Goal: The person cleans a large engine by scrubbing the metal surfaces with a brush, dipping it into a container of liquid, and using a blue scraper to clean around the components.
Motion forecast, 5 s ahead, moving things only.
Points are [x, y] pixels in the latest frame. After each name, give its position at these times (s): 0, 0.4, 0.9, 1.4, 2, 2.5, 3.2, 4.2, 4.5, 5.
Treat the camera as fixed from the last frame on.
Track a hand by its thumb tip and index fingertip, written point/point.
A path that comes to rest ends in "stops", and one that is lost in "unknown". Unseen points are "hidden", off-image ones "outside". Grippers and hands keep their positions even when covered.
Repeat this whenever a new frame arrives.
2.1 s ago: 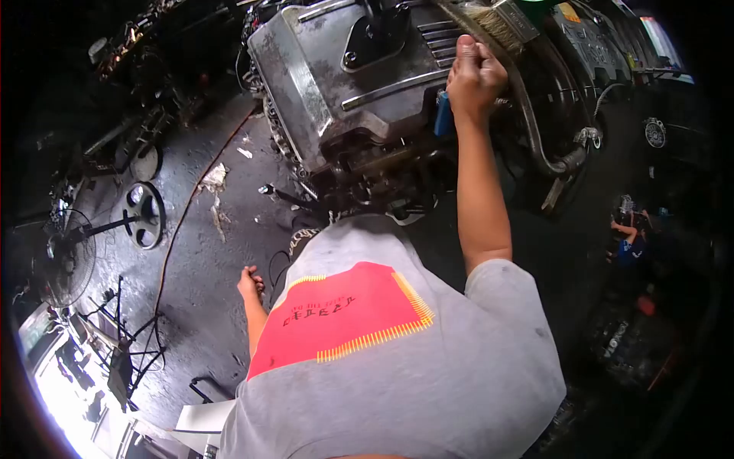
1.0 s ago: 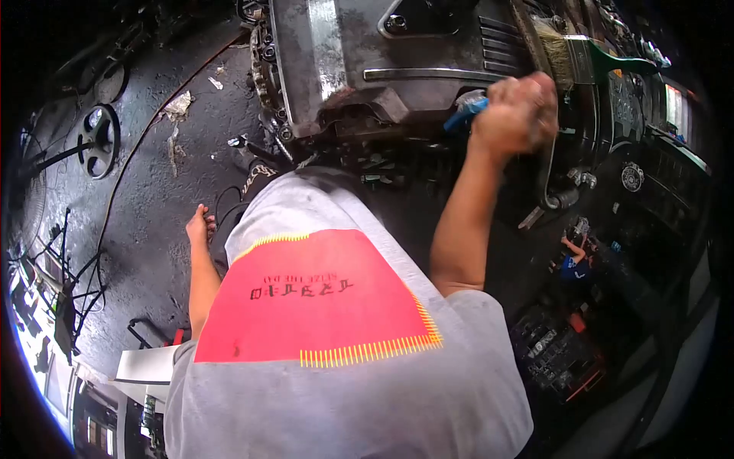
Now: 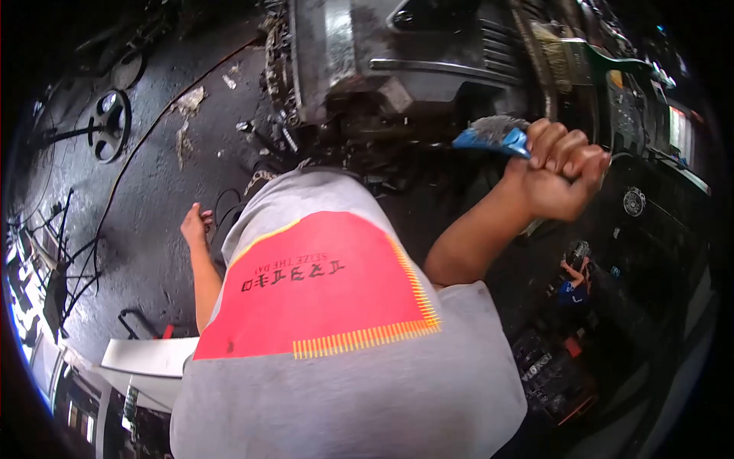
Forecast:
small blue scrub brush: [507, 140] [446, 202] hidden hidden hidden hidden hidden [474, 126] [269, 41] [166, 215]
wide green-handled paintbrush: [585, 61] [585, 61] [585, 61] [585, 61] [585, 61] [585, 61] [585, 61] [585, 61] [585, 61] [611, 63]
left hand: [197, 200]/[202, 200] [237, 103]/[250, 70] [254, 183]/[264, 140] [221, 211]/[207, 169] [138, 154]/[128, 116] [241, 168]/[282, 123] [338, 136]/[353, 108] [456, 126]/[498, 93] [250, 30]/outside [154, 219]/[147, 226]
right hand: [612, 162]/[573, 169] [570, 305]/[511, 260] [265, 350]/[283, 270] [245, 345]/[261, 279] [114, 257]/[144, 223] [156, 245]/[203, 244] [307, 223]/[353, 211] [497, 157]/[538, 97] [640, 39]/[672, 84] [614, 44]/[620, 41]

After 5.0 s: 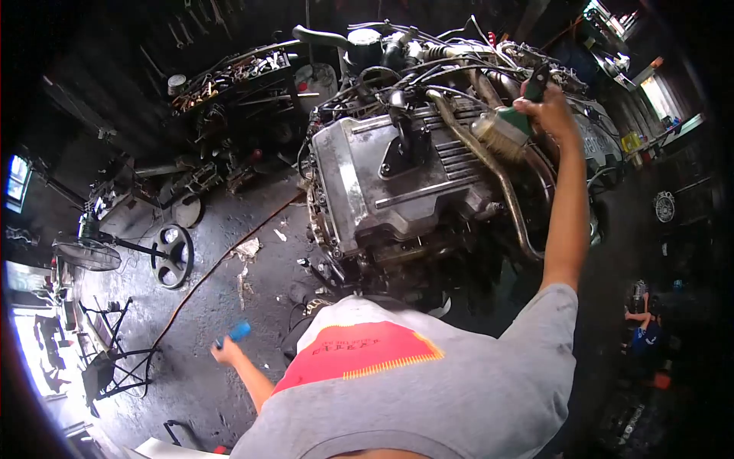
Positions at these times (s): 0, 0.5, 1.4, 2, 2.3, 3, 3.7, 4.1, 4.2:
small blue scrub brush: [235, 334] [272, 358] [265, 357] [261, 340] [260, 346] [240, 337] [215, 296] [219, 298] [218, 303]
wide green-handled paintbrush: [518, 117] [431, 103] [421, 107] [419, 104] [420, 111] [386, 105] [342, 134] [351, 113] [326, 139]
left hand: [224, 335]/[217, 339] [259, 359]/[253, 362] [253, 357]/[246, 359] [250, 344]/[246, 343] [251, 351]/[249, 351] [231, 338]/[230, 338] [209, 303]/[205, 301] [213, 306]/[209, 304] [212, 310]/[208, 309]
right hand: [516, 100]/[520, 91] [443, 83]/[458, 93] [437, 82]/[445, 90] [429, 77]/[447, 89] [432, 91]/[451, 103] [397, 97]/[416, 92] [330, 147]/[327, 133] [338, 124]/[341, 108] [315, 151]/[316, 135]

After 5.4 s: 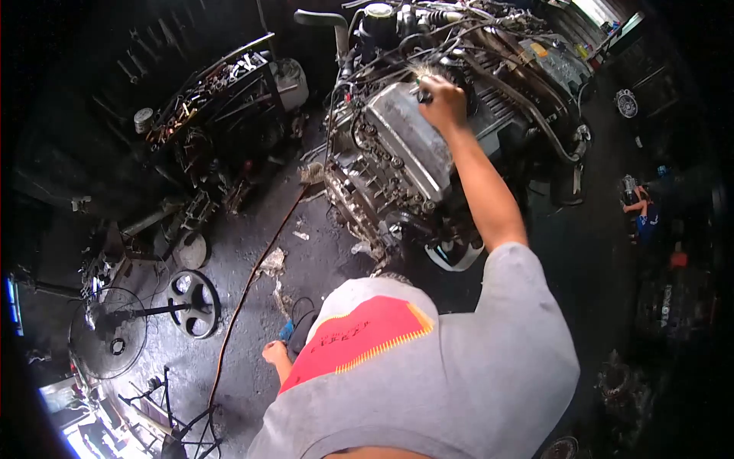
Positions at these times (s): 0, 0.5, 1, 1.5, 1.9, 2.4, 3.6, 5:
small blue scrub brush: [286, 333] [282, 329] [281, 324] [277, 312] [273, 309] [292, 343] [318, 349] [311, 346]
wide green-handled paintbrush: [428, 84] [410, 118] [538, 98] [493, 142] [445, 158] [418, 151] [406, 91] [395, 90]
left hand: [276, 343]/[273, 343] [271, 336]/[270, 336] [273, 330]/[269, 330] [268, 320]/[264, 320] [264, 318]/[259, 317] [283, 344]/[282, 344] [317, 360]/[313, 362] [313, 360]/[310, 362]
right hand: [420, 97]/[419, 87] [401, 135]/[393, 120] [562, 76]/[556, 78] [536, 129]/[525, 140] [487, 144]/[478, 154] [445, 123]/[442, 134] [406, 58]/[407, 64] [391, 77]/[390, 79]

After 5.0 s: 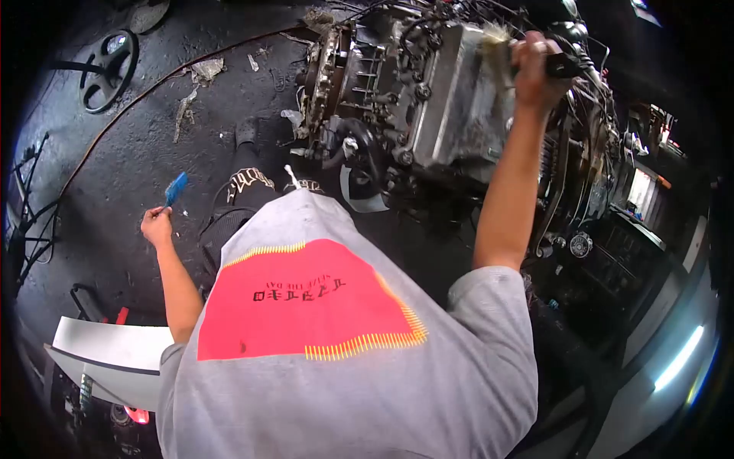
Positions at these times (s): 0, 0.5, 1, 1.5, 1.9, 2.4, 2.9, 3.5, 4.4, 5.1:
small blue scrub brush: [174, 190] [227, 265] [207, 235] [179, 244] [157, 227] [158, 227] [161, 211] [162, 222] [217, 303] [245, 328]
wide green-handled paintbrush: [518, 56] [574, 197] [499, 172] [454, 52] [460, 45] [470, 73] [448, 116] [430, 214] [376, 296] [380, 325]
left hand: [168, 207]/[164, 207] [224, 273]/[220, 272] [202, 249]/[198, 248] [173, 255]/[169, 255] [154, 241]/[151, 243] [154, 240]/[151, 241] [153, 222]/[150, 223] [156, 234]/[151, 233] [207, 310]/[203, 307] [236, 331]/[232, 329]
right hand: [534, 47]/[527, 45] [584, 184]/[573, 192] [554, 154]/[536, 168] [465, 13]/[459, 26] [472, 6]/[467, 18] [475, 33]/[495, 40] [452, 74]/[453, 89] [444, 187]/[440, 207] [381, 291]/[385, 293] [379, 319]/[382, 321]

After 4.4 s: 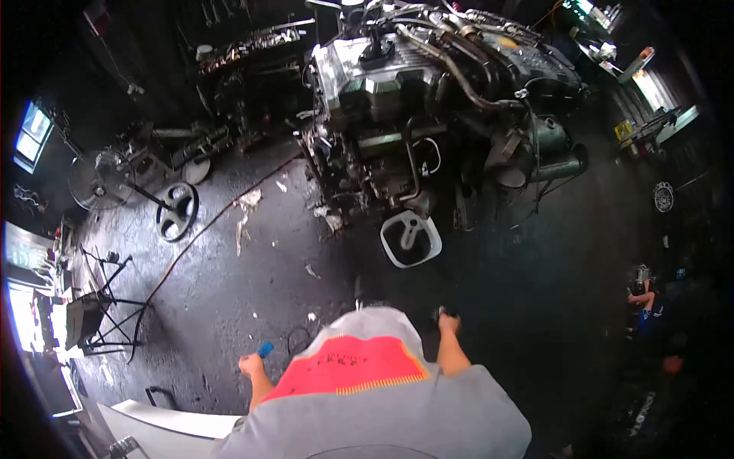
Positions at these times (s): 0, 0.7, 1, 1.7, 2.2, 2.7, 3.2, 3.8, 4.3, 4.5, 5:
small blue scrub brush: [264, 351] [291, 376] [309, 336] [359, 387] [321, 357] [225, 334] [165, 271] [142, 227] [141, 232] [141, 233] [121, 259]
wide green-handled paintbrush: [442, 316] [469, 358] [489, 319] [497, 271] [487, 284] [415, 309] [301, 255] [218, 281] [197, 346] [167, 358] [163, 364]
left hand: [251, 355]/[249, 355] [279, 376]/[276, 376] [298, 340]/[293, 339] [344, 389]/[338, 389] [310, 361]/[307, 361] [217, 338]/[216, 338] [155, 275]/[153, 275] [136, 229]/[135, 227] [138, 226]/[139, 224] [138, 228]/[139, 225] [118, 253]/[119, 249]
right hand: [441, 304]/[452, 310] [461, 348]/[471, 354] [491, 307]/[497, 315] [497, 256]/[502, 264] [483, 275]/[488, 278] [409, 298]/[424, 305] [300, 238]/[320, 244] [219, 271]/[228, 283] [204, 348]/[201, 351] [171, 355]/[172, 366] [166, 365]/[169, 372]

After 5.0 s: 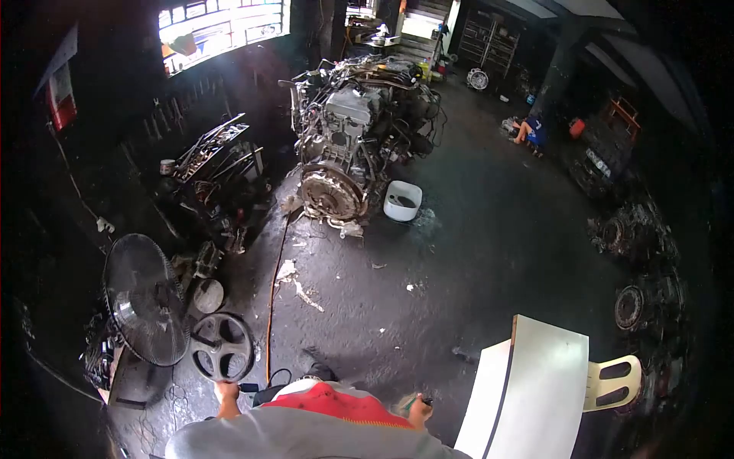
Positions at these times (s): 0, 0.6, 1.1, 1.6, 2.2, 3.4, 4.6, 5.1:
wide green-handled paintbrush: [413, 403] [412, 412] [410, 412] [410, 397] [408, 413] [402, 422] stops
right hand: [419, 390]/[424, 400] [419, 400]/[422, 410] [415, 402]/[420, 411] [417, 386]/[418, 397] [415, 402]/[417, 412] [410, 413]/[410, 422] [418, 410]/[419, 421] [414, 411]/[417, 422]

